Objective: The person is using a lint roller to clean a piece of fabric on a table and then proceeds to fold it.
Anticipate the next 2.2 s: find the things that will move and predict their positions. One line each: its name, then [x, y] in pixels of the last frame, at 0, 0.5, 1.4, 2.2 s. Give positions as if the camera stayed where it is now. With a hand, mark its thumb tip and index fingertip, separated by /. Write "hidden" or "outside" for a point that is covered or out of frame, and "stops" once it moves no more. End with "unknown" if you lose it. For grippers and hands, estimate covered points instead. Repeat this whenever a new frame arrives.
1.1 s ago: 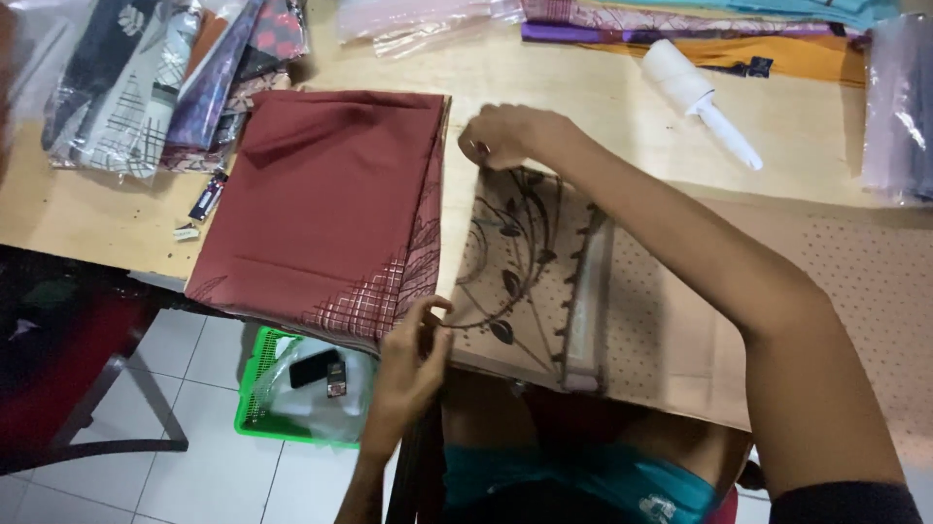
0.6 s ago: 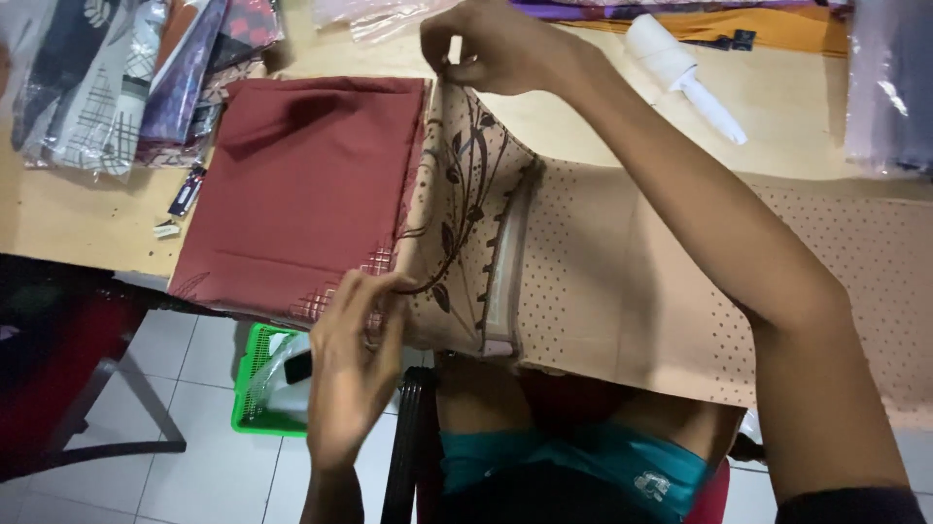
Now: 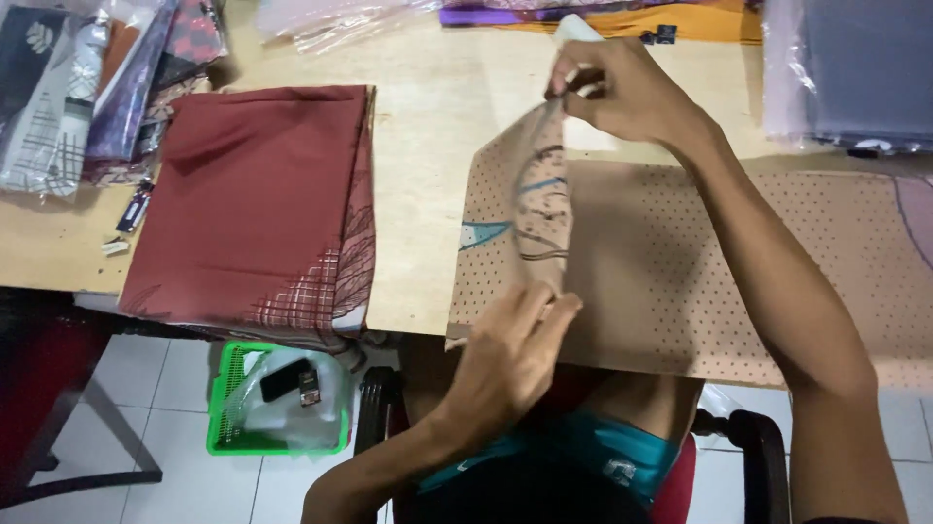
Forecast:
tan dotted patterned fabric: [671, 269] [688, 270] [727, 262] [723, 264]
left hand: [564, 322]/[573, 301] [626, 344]/[638, 330] [584, 295]/[569, 235] [560, 208]/[559, 173]
right hand: [563, 100]/[553, 97] [606, 174]/[615, 155] [564, 205]/[575, 163] [559, 294]/[585, 246]

